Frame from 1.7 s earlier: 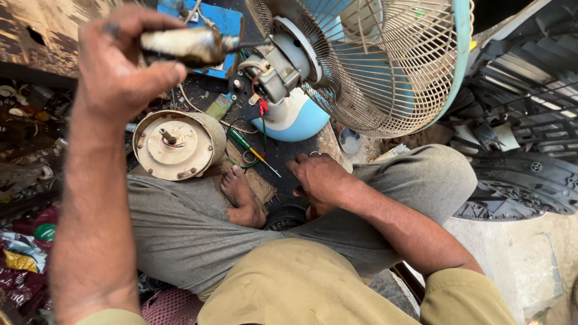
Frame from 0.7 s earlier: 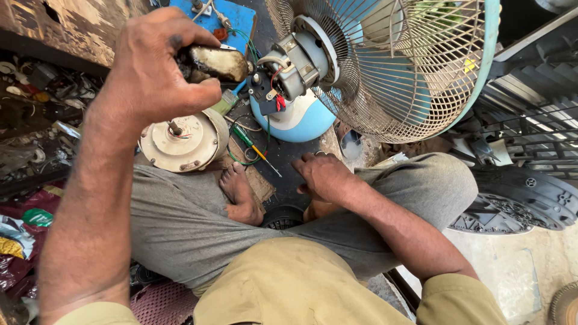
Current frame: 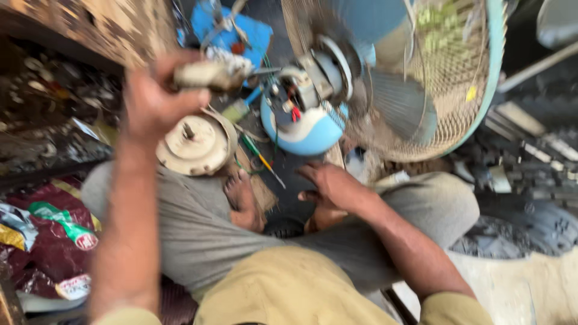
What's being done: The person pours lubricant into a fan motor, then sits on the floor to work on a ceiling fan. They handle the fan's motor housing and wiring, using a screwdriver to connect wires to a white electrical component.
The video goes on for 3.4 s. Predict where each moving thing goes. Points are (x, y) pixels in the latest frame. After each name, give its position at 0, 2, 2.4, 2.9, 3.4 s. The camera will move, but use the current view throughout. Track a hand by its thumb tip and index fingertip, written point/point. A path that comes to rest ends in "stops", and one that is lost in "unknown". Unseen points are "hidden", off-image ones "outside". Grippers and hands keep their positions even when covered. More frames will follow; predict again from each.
left hand: (209, 99)/(204, 64) (121, 122)/(70, 99) (241, 161)/(251, 159) (39, 195)/outside outside
right hand: (302, 199)/(298, 170) (310, 208)/(309, 184) (268, 171)/(285, 140) (254, 181)/(267, 148) (257, 179)/(272, 155)

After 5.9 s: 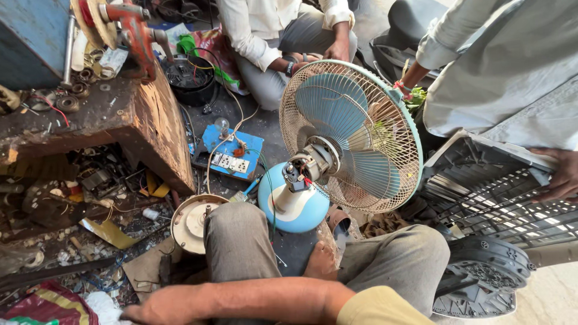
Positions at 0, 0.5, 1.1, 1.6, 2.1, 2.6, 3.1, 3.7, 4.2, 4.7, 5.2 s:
round cream ceiling fan motor: (193, 224) (193, 224) (193, 224) (193, 224) (193, 224) (193, 224) (206, 229) (229, 237) (245, 247) (224, 223) (179, 298)
right hand: (144, 319)/(124, 316) (155, 315)/(142, 308) (123, 312)/(103, 274) (149, 254)/(117, 255) (151, 256)/(126, 272) (293, 259)/(264, 263) (290, 262)/(290, 253) (271, 208)/(246, 217) (277, 218)/(254, 209) (268, 199)/(250, 193) (250, 274)/(245, 247)

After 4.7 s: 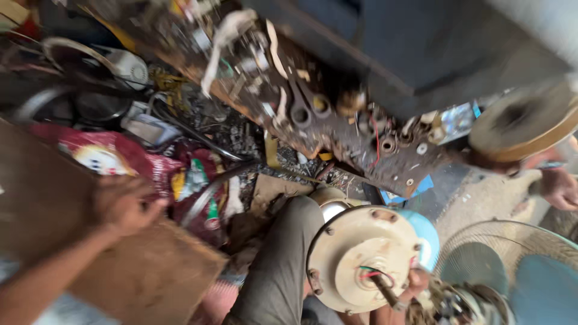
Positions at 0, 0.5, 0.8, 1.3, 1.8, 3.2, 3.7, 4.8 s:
round cream ceiling fan motor: (364, 259) (308, 305) (241, 294) (220, 273) (205, 284) stops
white cylindrical capacitor with leads: hidden outside outside outside outside (76, 5) (229, 234) (242, 237)
small beige terminal connector: hidden hidden hidden hidden hidden (306, 221) (293, 274) (281, 264)
left hand: (165, 201)/(153, 188) (196, 207)/(186, 195) (207, 205)/(203, 191) (194, 33)/(203, 2) (168, 5)/(169, 1) outside (202, 238)/(231, 197) (222, 242)/(253, 205)
right hand: (410, 277)/(396, 243) outside/(362, 295) outside/(291, 287) (271, 291)/(264, 264) (283, 295)/(311, 288) (295, 229)/(308, 213) (272, 269)/(294, 242) (252, 266)/(277, 254)

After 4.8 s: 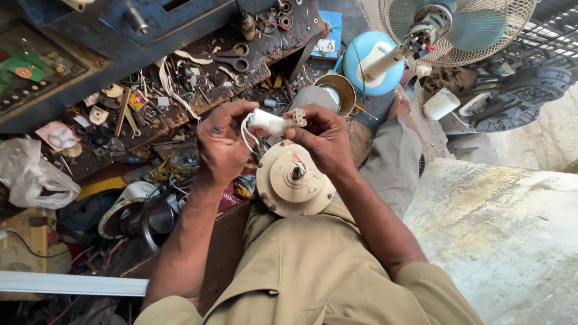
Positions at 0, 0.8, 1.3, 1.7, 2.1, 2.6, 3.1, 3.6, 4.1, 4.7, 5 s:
grimy oil bottle with nozzle: (247, 26) (247, 26) (247, 26) (247, 26) (247, 26) (247, 26) (247, 26) (247, 26) (247, 26) (240, 38) (218, 51)
white cylindrical capacitor with leads: (268, 122) (260, 122) (277, 134) (286, 140) (299, 129) (302, 131) (305, 133) (309, 132) (306, 143) (310, 158) (308, 159)
small beige terminal connector: (298, 117) (311, 125) (298, 133) (308, 134) (319, 120) (319, 124) (322, 127) (325, 125) (324, 136) (328, 152) (328, 153)
small round steel tin: outside outside outside outside outside outside (218, 58) (75, 156) (100, 128) stops
left hand: (264, 131)/(255, 108) (249, 130)/(246, 115) (275, 141)/(270, 121) (283, 145)/(285, 122) (279, 111)/(263, 76) outside (249, 88)/(205, 31) (110, 144)/(68, 147) (126, 125)/(70, 130) (253, 50)/(227, 37) (231, 67)/(207, 56)
right hand: (291, 134)/(292, 117) (293, 139)/(299, 122) (291, 147)/(298, 132) (292, 145)/(295, 130) (311, 129)/(311, 113) (313, 131)/(312, 119) (318, 132)/(317, 121) (319, 130)/(317, 119) (317, 143)/(317, 130) (320, 160)/(322, 146) (319, 161)/(321, 148)

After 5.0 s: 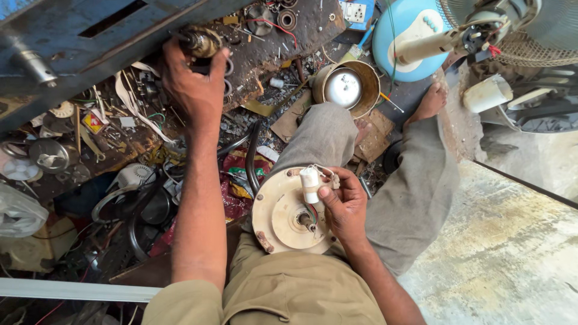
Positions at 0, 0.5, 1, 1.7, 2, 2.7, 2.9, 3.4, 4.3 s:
white cylindrical capacitor with leads: (311, 184) (304, 186) stops
small beige terminal connector: (335, 181) (329, 182) stops
left hand: (223, 54)/(190, 42) (279, 7)/(277, 1) (265, 9)/(263, 8) (266, 7)/(265, 4) (267, 3)/outside (246, 30)/(249, 24) (250, 27)/(253, 18) (260, 3)/outside (271, 11)/(273, 12)
right hand: (323, 190)/(327, 171) (317, 191)/(322, 172) (313, 193)/(317, 173) (311, 192)/(317, 172) (313, 191)/(318, 172) stops

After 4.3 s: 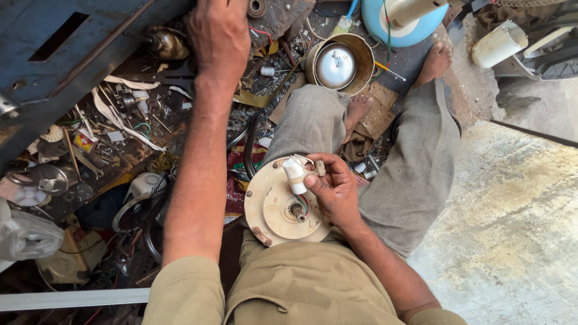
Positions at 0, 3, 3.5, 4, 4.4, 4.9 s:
white cylindrical capacitor with leads: (295, 175) (299, 172) (300, 171) (299, 170) (300, 170) (306, 167)
small beige terminal connector: (320, 168) (324, 164) (325, 163) (323, 163) (325, 162) (329, 160)

